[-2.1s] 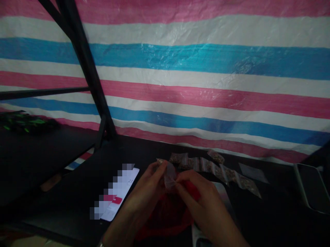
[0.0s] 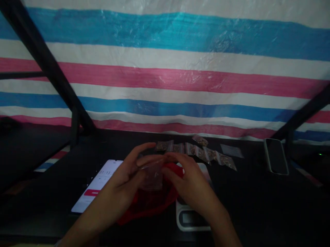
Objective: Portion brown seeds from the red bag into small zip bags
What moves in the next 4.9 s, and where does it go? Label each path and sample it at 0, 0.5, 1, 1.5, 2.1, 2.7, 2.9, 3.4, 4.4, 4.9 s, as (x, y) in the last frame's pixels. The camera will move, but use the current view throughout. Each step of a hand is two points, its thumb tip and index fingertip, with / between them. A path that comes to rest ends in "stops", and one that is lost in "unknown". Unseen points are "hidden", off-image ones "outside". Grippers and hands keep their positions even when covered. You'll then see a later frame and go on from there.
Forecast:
red plastic bag of brown seeds: (152, 196) (152, 196) (152, 196) (152, 196) (152, 196) (152, 196) (152, 196) (152, 196) (152, 196) (152, 187)
small clear zip bag: (152, 176) (151, 167) (153, 168) (210, 141) (235, 191) stops
small clear zip bag: (226, 161) (226, 161) (226, 161) (226, 161) (214, 155) (190, 147) (166, 155) (162, 160) (161, 163) (158, 168)
left hand: (153, 163)/(153, 146) (151, 157)/(147, 138) (154, 161)/(149, 150) (141, 157)/(137, 144) (140, 155)/(136, 148) (173, 160)/(170, 157) (171, 163)/(169, 168) (159, 156)/(158, 167) (163, 161)/(168, 154) (155, 185)/(169, 158)
right hand: (164, 169)/(162, 157) (165, 167)/(161, 161) (162, 168)/(159, 160) (215, 153)/(215, 146) (221, 158)/(221, 158) (194, 158)/(193, 162) (163, 171)/(166, 176) (168, 158)/(168, 163) (175, 163)/(166, 161) (178, 159)/(173, 157)

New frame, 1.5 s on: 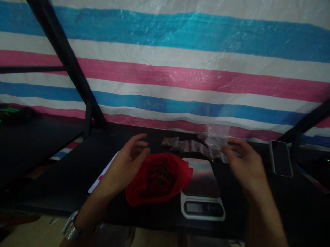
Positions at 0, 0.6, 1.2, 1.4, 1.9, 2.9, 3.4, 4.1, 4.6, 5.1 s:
red plastic bag of brown seeds: (158, 179) (158, 179) (158, 179) (158, 179) (158, 179) (158, 179) (163, 174) (164, 175) (158, 180) (158, 180)
small clear zip bag: (217, 138) (238, 188) stops
small clear zip bag: (225, 158) (219, 153) (198, 142) (176, 147) (172, 152) (169, 155) (166, 160) (161, 159) (160, 156) (158, 160)
left hand: (152, 148)/(147, 137) (153, 145)/(148, 139) (183, 151)/(179, 150) (181, 154)/(178, 159) (170, 148)/(168, 158) (172, 153)/(176, 148) (164, 174)/(177, 151) (176, 158)/(174, 156) (177, 157)/(170, 152) (167, 147)/(163, 144)
right hand: (221, 149)/(221, 143) (225, 156)/(225, 156) (201, 152)/(200, 155) (174, 161)/(175, 166) (177, 151)/(176, 156) (183, 156)/(175, 154) (186, 153)/(181, 151) (184, 149)/(181, 145) (190, 145)/(186, 142) (184, 149)/(178, 145)

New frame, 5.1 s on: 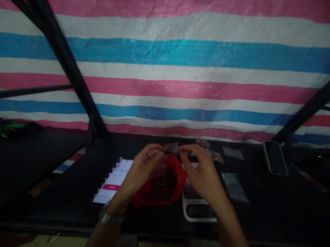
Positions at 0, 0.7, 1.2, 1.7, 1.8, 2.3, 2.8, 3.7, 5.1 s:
small clear zip bag: (159, 165) (231, 170) hidden hidden hidden (232, 180) stops
small clear zip bag: (216, 156) (216, 156) (212, 154) (212, 149) (207, 145) (167, 146) (157, 156) (144, 165) (157, 165)
left hand: (166, 152)/(163, 150) (130, 135)/(139, 135) (138, 140)/(143, 140) (153, 139)/(153, 144) (164, 144)/(164, 148) (173, 155)/(173, 158) (168, 158)/(169, 162) (158, 155)/(155, 150) (172, 165)/(173, 160)
right hand: (182, 153)/(177, 150) (235, 167)/(235, 164) (213, 154)/(212, 153) (213, 150)/(210, 152) (208, 145)/(204, 147) (172, 156)/(166, 158) (166, 160)/(164, 160) (166, 166)/(161, 168) (187, 155)/(181, 155)

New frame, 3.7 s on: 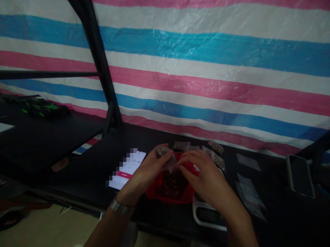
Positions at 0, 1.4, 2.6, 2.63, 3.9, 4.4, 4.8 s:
small clear zip bag: (168, 158) (179, 161) (191, 162) (193, 160) hidden (256, 183) (256, 183)
small clear zip bag: (218, 158) (218, 158) (218, 158) (218, 158) (219, 149) (188, 152) (188, 148)
left hand: (175, 151)/(171, 146) (188, 163)/(189, 159) (185, 143)/(184, 139) (184, 142)/(184, 138) (186, 144)/(181, 144) (196, 153)/(190, 159) (186, 149)/(182, 156)
right hand: (182, 163)/(178, 164) (208, 155)/(201, 154) (187, 157)/(184, 147) (186, 157)/(183, 147) (219, 149)/(222, 146) (192, 155)/(197, 150) (198, 150)/(196, 148)

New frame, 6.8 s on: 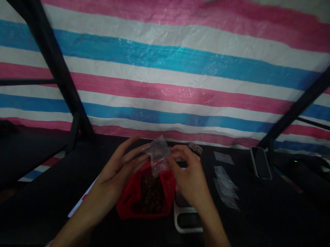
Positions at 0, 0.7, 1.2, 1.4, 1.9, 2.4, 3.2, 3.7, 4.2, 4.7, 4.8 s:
red plastic bag of brown seeds: (147, 192) (147, 192) (147, 192) (147, 192) (147, 192) (147, 192) (147, 192) (150, 192) (151, 190) (155, 190) (155, 190)
small clear zip bag: (159, 154) (220, 177) (219, 177) stops
small clear zip bag: (195, 148) (195, 148) (191, 144) (188, 140) (149, 157) (153, 152) (139, 162) (140, 165) (144, 169) (148, 168) (149, 167)
left hand: (143, 155)/(136, 136) (133, 145)/(133, 138) (135, 147)/(135, 142) (140, 148)/(142, 146) (160, 158)/(161, 167) (161, 158)/(161, 165) (142, 152)/(151, 158) (155, 168)/(152, 151) (159, 176)/(161, 155) (160, 173)/(161, 152) (159, 173)/(159, 150)
right hand: (170, 155)/(171, 150) (224, 178)/(215, 173) (194, 146)/(193, 143) (194, 144)/(192, 139) (169, 165)/(162, 157) (160, 161)/(156, 163) (153, 162)/(148, 162) (180, 174)/(169, 173) (178, 170)/(169, 166) (179, 168)/(169, 162) (179, 168)/(169, 162)

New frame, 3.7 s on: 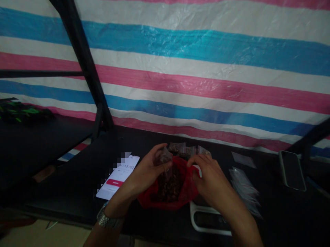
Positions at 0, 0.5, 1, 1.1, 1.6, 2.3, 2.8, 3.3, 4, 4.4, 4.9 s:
small clear zip bag: (165, 158) (171, 163) (175, 163) (175, 161) (175, 160) (182, 164) (216, 150) (239, 175) (231, 173) (235, 174) (241, 176)
left hand: (174, 162)/(169, 145) (179, 171)/(180, 150) (180, 168)/(180, 147) (178, 168)/(178, 145) (174, 171)/(178, 144) (182, 170)/(183, 149) (163, 161)/(162, 137) (155, 151)/(152, 134) (151, 149)/(149, 138) (149, 149)/(150, 138) (155, 170)/(158, 154)
right hand: (197, 172)/(186, 168) (196, 167)/(188, 162) (199, 166)/(188, 158) (198, 165)/(188, 158) (199, 164)/(190, 158) (186, 162)/(176, 155) (227, 148)/(224, 146) (243, 168)/(240, 166) (225, 170)/(223, 167) (218, 158)/(217, 156) (191, 153)/(187, 151)

